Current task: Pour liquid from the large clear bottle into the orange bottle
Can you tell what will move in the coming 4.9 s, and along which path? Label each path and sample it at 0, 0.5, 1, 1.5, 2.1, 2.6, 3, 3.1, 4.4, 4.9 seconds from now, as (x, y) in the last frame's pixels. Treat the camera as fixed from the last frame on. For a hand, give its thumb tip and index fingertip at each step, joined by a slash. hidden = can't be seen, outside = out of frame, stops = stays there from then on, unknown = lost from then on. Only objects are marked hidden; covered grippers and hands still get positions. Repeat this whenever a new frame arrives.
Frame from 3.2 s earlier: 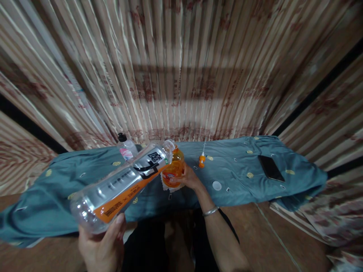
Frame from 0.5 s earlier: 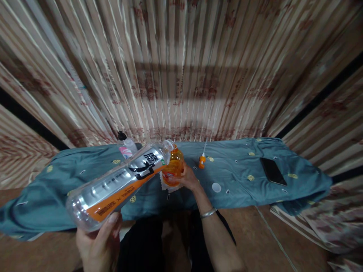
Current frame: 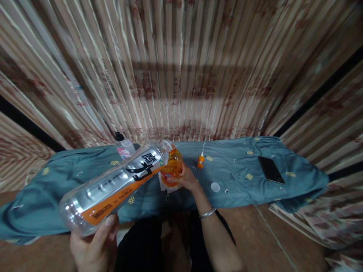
left hand: (120, 211)/(101, 207) (119, 210)/(100, 204) (120, 210)/(100, 205) (121, 209)/(102, 206) (120, 209)/(101, 207) (118, 212)/(99, 207) (119, 211)/(99, 207) (119, 211)/(99, 208) (120, 212)/(100, 211) (121, 213)/(98, 214)

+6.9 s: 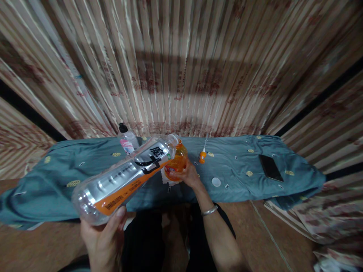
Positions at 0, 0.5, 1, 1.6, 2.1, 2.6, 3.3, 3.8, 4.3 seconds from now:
left hand: (128, 204)/(103, 199) (127, 200)/(102, 191) (127, 199)/(100, 192) (124, 199)/(100, 191) (127, 204)/(98, 191) (126, 201)/(97, 190) (128, 202)/(97, 191) (129, 204)/(97, 192) (129, 201)/(96, 188)

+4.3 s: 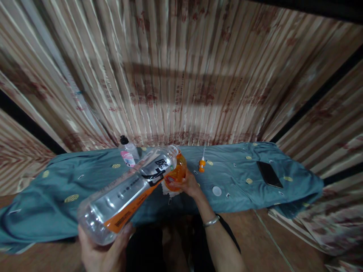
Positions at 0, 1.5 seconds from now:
left hand: (131, 215)/(98, 201) (127, 217)/(105, 210)

